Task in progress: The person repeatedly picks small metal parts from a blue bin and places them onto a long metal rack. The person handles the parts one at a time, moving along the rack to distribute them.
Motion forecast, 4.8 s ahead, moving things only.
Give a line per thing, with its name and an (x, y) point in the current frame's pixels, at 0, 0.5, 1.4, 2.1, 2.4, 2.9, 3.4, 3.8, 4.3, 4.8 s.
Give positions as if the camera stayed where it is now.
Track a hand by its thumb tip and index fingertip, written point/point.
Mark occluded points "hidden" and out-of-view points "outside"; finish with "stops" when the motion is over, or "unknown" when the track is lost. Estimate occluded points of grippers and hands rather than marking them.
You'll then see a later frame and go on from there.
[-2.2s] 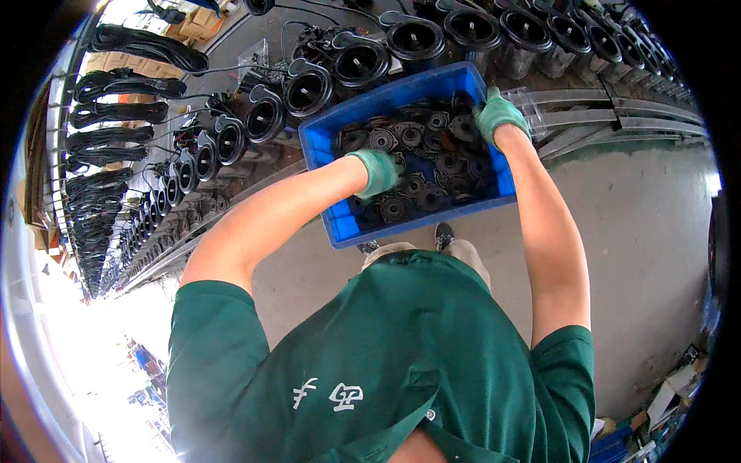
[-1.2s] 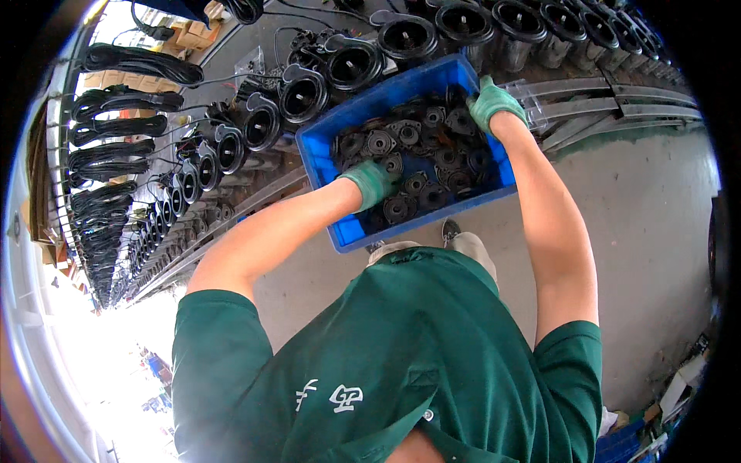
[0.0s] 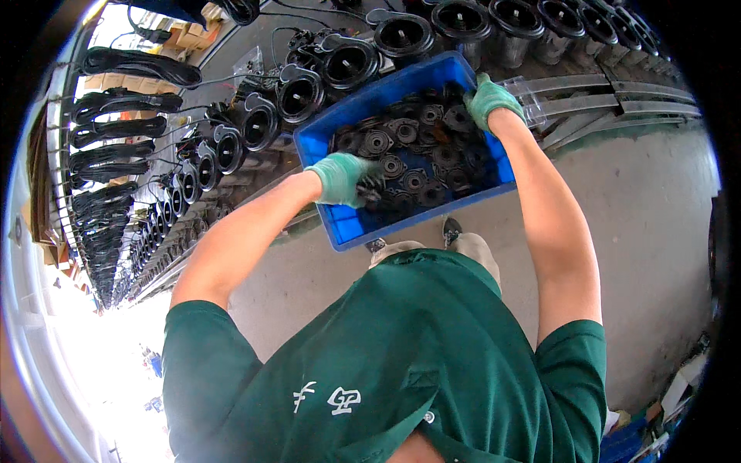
blue plastic bin: (405, 152) (411, 153) (458, 152) (460, 151) (457, 151) (452, 151) (442, 154) (447, 159) (511, 126) (512, 148)
stack of metal plates: (369, 185) (304, 177) (262, 203) (277, 202) (273, 208) (289, 174) (307, 193) (326, 193) (347, 145) hidden
left hand: (359, 206)/(381, 178) (275, 177)/(299, 152) (257, 193)/(267, 195) (268, 191)/(273, 187) (267, 197)/(272, 195) (290, 176)/(291, 165) (305, 185)/(306, 177) (323, 192)/(323, 179) (353, 149)/(340, 137) (411, 151)/(393, 126)
right hand: (469, 94)/(483, 80) (475, 93)/(486, 76) (510, 95)/(518, 82) (515, 94)/(521, 81) (509, 92)/(520, 80) (505, 92)/(519, 78) (498, 96)/(506, 80) (506, 96)/(526, 85) (566, 83)/(580, 76) (570, 91)/(590, 89)

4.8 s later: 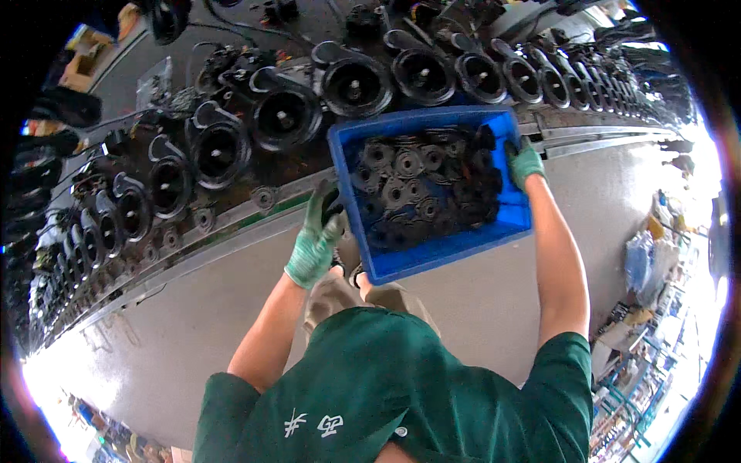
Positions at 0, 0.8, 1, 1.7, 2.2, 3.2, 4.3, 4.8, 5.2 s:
blue plastic bin: (431, 191) (499, 169) (510, 164) (489, 157) stops
stack of metal plates: hidden hidden hidden hidden hidden (526, 157) (302, 189) (316, 197) (354, 151)
left hand: (344, 221)/(321, 185) (440, 195)/(419, 150) (456, 188)/(440, 143) (478, 197)/(477, 193) (475, 200)/(482, 191) (530, 163)/(521, 135) (279, 177)/(275, 181) (296, 188)/(305, 177) (336, 137)/(349, 126)
right hand: (503, 143)/(521, 138) (543, 135)/(551, 126) (551, 134)/(557, 121) (549, 133)/(555, 119) (548, 133)/(552, 119) (551, 135)/(558, 121) stops

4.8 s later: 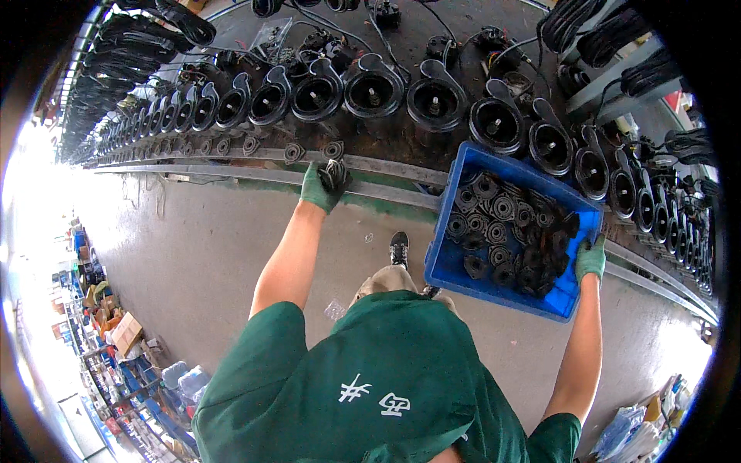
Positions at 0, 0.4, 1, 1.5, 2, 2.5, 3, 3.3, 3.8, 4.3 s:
blue plastic bin: (515, 231) (515, 231) (513, 231) (501, 243) (530, 246) (577, 252) (576, 256) (577, 264) (571, 272) (613, 277)
stack of metal plates: (333, 175) (375, 153) (410, 168) (415, 238) (435, 260) (538, 272) (490, 218) (462, 181) (524, 241) hidden
left hand: (323, 161)/(333, 156) (366, 135)/(381, 131) (396, 154)/(406, 150) (426, 224)/(434, 201) (454, 254)/(455, 214) (551, 254)/(553, 250) (500, 220)/(496, 195) (471, 177)/(455, 152) (530, 241)/(525, 223) (590, 282)/(587, 252)
right hand: (586, 239)/(599, 230) (586, 236)/(598, 230) (584, 237)/(600, 230) (579, 240)/(592, 235) (586, 242)/(600, 237) (631, 260)/(639, 258) (632, 262)/(640, 257) (633, 267)/(641, 263) (631, 268)/(639, 266) (646, 264)/(653, 258)

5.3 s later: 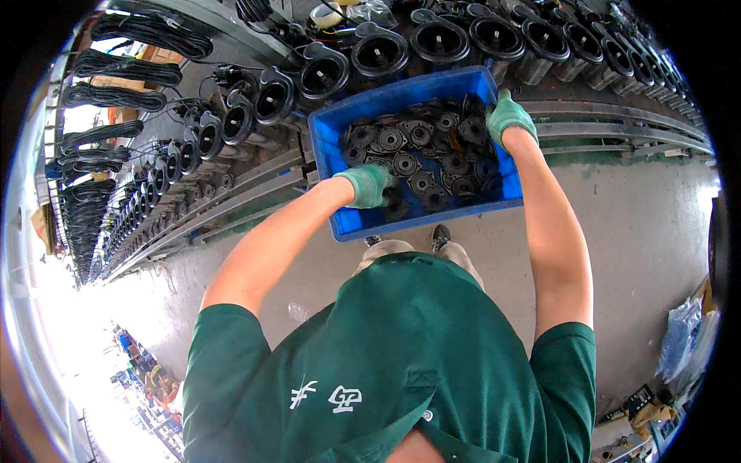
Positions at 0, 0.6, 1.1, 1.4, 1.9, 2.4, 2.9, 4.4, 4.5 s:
blue plastic bin: (415, 154) (416, 155) (415, 155) (423, 157) (446, 160) (454, 163) (450, 163) (490, 143) (492, 142)
stack of metal plates: hidden hidden hidden (384, 176) (265, 188) (264, 188) (277, 165) hidden hidden
left hand: (382, 199)/(390, 189) (383, 198)/(398, 195) (382, 197)/(392, 196) (380, 177)/(388, 164) (260, 177)/(261, 179) (258, 178)/(260, 178) (289, 171)/(283, 158) (428, 157)/(395, 123) (429, 154)/(398, 118)
right hand: (492, 109)/(505, 96) (493, 108)/(506, 96) (493, 108)/(509, 96) (499, 107)/(513, 92) (513, 114)/(529, 100) (517, 114)/(533, 102) (515, 114)/(530, 102) (560, 100)/(575, 94) (560, 99)/(574, 95)

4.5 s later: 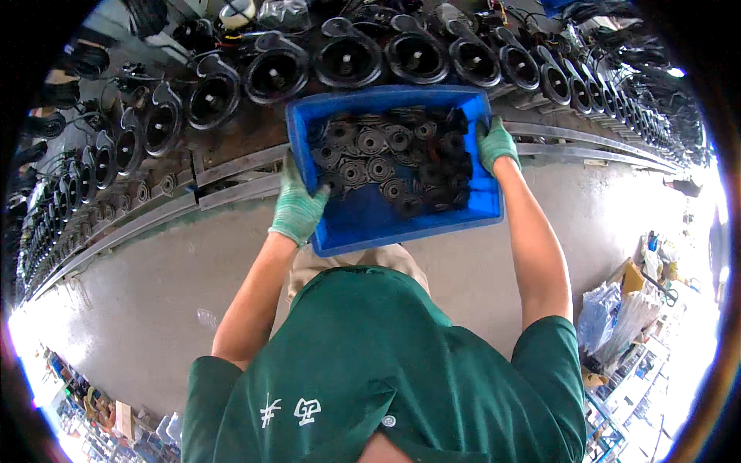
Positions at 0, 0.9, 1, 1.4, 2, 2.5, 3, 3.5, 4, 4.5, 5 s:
blue plastic bin: (394, 169) (397, 153) (393, 154) (396, 156) (387, 159) (395, 164) (401, 165) (402, 164) (400, 165) (398, 164) (426, 166)
stack of metal plates: hidden hidden hidden hidden (422, 175) (226, 185) (218, 170) (227, 167) (236, 157) (276, 143) hidden
left hand: (324, 183)/(293, 146) (450, 176)/(453, 160) (442, 169)/(446, 158) (454, 178)/(452, 163) (432, 197)/(420, 147) (233, 185)/(222, 168) (225, 168)/(211, 155) (239, 166)/(221, 153) (234, 157)/(223, 150) (278, 146)/(262, 131) (351, 182)/(324, 139)
right hand: (478, 123)/(496, 118) (467, 122)/(475, 121) (467, 122)/(474, 120) (472, 125)/(479, 122) (468, 125)/(478, 118) (478, 124)/(490, 116) (483, 126)/(494, 120) (484, 127)/(495, 123) (483, 126)/(491, 121) (482, 126)/(492, 119) (499, 131)/(512, 125)

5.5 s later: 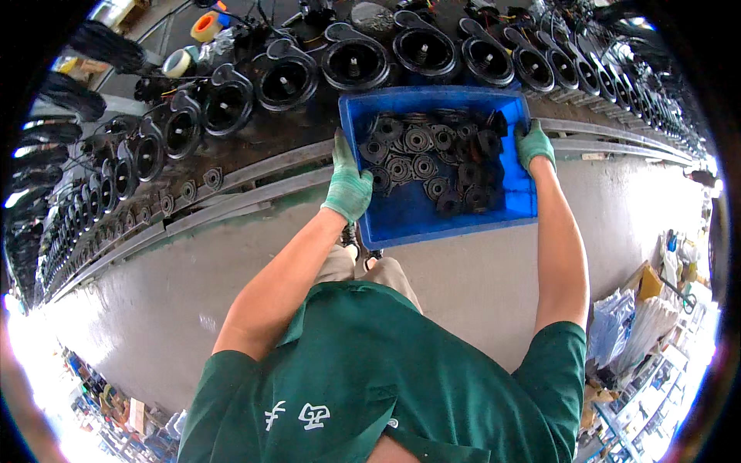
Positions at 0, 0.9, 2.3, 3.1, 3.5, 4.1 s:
stack of metal plates: hidden hidden (435, 162) (253, 157) (247, 173) (303, 146)
left hand: (363, 174)/(340, 131) (459, 203)/(469, 185) (427, 145)/(442, 140) (245, 157)/(244, 151) (247, 164)/(245, 157) (301, 140)/(299, 133)
right hand: (519, 128)/(536, 124) (510, 127)/(523, 124) (512, 127)/(520, 124) (522, 126)/(528, 124) stops

